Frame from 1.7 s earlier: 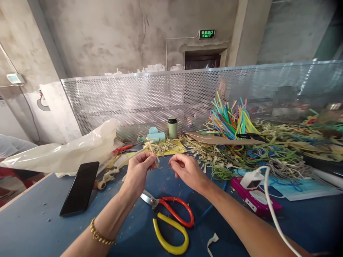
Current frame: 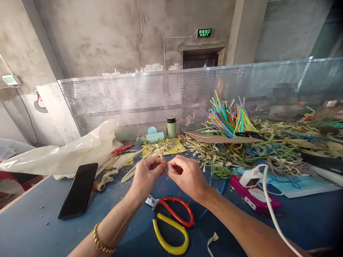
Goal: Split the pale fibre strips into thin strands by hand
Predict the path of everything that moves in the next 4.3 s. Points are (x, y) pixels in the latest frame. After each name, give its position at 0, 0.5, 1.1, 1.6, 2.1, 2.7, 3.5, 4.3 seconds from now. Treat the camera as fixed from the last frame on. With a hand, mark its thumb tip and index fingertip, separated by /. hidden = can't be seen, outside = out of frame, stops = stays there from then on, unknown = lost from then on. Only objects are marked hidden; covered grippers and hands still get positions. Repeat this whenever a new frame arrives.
left hand: (168, 165)/(167, 167) (165, 160)/(165, 166) (167, 161)/(167, 165) (167, 164)/(166, 167) (168, 165)/(167, 167) (166, 166)/(165, 170) (168, 168)/(166, 173) (167, 170)/(165, 176)
right hand: (173, 165)/(171, 171) (170, 163)/(168, 165) (170, 163)/(168, 167) (171, 165)/(170, 171) (173, 166)/(172, 170) (171, 167)/(171, 171) (171, 168)/(170, 172) (169, 172)/(169, 172)

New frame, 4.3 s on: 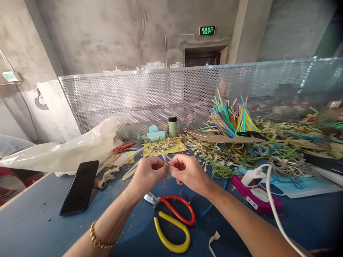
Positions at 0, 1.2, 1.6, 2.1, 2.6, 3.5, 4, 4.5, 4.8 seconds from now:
left hand: (169, 169)/(168, 174) (167, 167)/(165, 173) (165, 171)/(164, 175) (169, 166)/(168, 170) (172, 168)/(173, 171) (169, 159)/(170, 162) (171, 164)/(169, 168) (168, 161)/(166, 166) (166, 157)/(165, 165)
right hand: (171, 170)/(171, 171) (173, 168)/(173, 171) (173, 171)/(173, 173) (172, 166)/(171, 169) (174, 164)/(173, 168) (170, 164)/(175, 173) (172, 166)/(172, 174) (176, 166)/(175, 173) (179, 158)/(175, 164)

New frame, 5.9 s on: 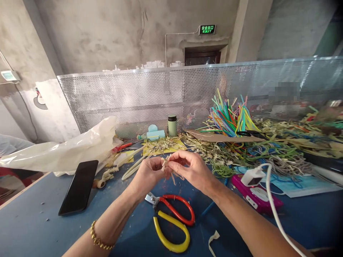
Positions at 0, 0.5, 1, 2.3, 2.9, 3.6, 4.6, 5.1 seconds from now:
small knotted pale fibre piece: (168, 167) (171, 171) (171, 171) (169, 164) (167, 164) (169, 157) (170, 160) (170, 163)
left hand: (176, 168)/(169, 174) (176, 173)/(173, 178) (176, 167)/(172, 173) (171, 161)/(170, 171) (166, 157)/(165, 164) (173, 162)/(170, 163) (170, 165)/(168, 169) (171, 168)/(169, 172)
right hand: (170, 162)/(168, 164) (170, 162)/(169, 163) (172, 159)/(174, 166) (167, 160)/(167, 160) (165, 163)/(167, 171) (169, 161)/(168, 164) (170, 162)/(169, 164) (173, 161)/(173, 166)

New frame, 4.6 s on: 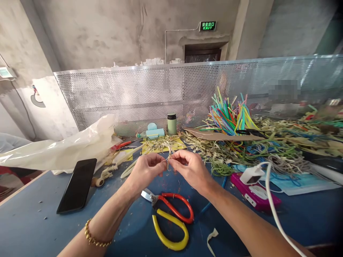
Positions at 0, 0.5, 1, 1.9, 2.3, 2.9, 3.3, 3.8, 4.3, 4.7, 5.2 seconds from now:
left hand: (169, 163)/(167, 167) (170, 166)/(169, 170) (170, 167)/(170, 172) (169, 169)/(169, 173) (163, 170)/(164, 175) (162, 168)/(164, 171) (165, 166)/(165, 167) (162, 168)/(163, 170) (162, 163)/(164, 163) (166, 158)/(164, 164) (169, 162)/(167, 166)
right hand: (169, 160)/(168, 162) (172, 159)/(172, 164) (172, 163)/(172, 167) (172, 165)/(171, 168) (172, 168)/(171, 170) (170, 172)/(171, 174) (171, 166)/(172, 169) (171, 166)/(171, 165) (171, 163)/(171, 164) (168, 164)/(167, 167) (169, 157)/(170, 165)

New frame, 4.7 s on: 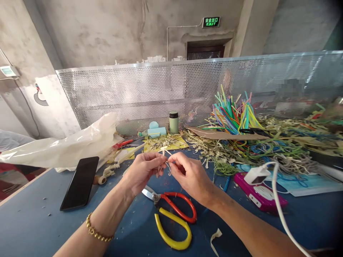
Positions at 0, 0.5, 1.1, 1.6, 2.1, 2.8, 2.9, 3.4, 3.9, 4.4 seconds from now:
small knotted pale fibre piece: (166, 157) (169, 159) (175, 161) (175, 163) (173, 169) (172, 166) (173, 165) (170, 171) (168, 162) (176, 154)
left hand: (168, 157)/(167, 163) (172, 161)/(169, 165) (180, 171)/(175, 175) (173, 170)/(172, 167) (167, 171)/(172, 163) (176, 172)/(171, 176) (177, 171)/(172, 175) (174, 162)/(170, 164) (168, 153)/(166, 156) (165, 165)/(163, 164)
right hand: (171, 164)/(169, 166) (171, 156)/(173, 164) (172, 158)/(178, 166) (173, 159)/(179, 167) (170, 167)/(174, 169) (169, 164)/(177, 171) (169, 163)/(176, 170) (167, 168)/(174, 175) (166, 167)/(172, 174) (172, 156)/(174, 160)

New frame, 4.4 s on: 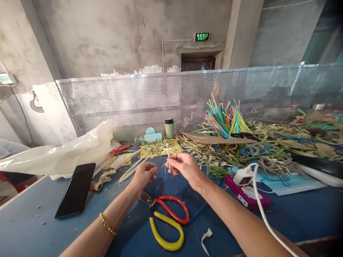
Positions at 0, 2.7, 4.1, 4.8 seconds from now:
long pale fibre strip: (132, 168) (137, 141) (157, 161) (159, 154)
left hand: (160, 169)/(158, 169) (140, 148)/(143, 149) (159, 167)/(161, 167) (164, 166)/(163, 167)
right hand: (166, 161)/(167, 164) outside (160, 172)/(163, 170) (165, 165)/(166, 168)

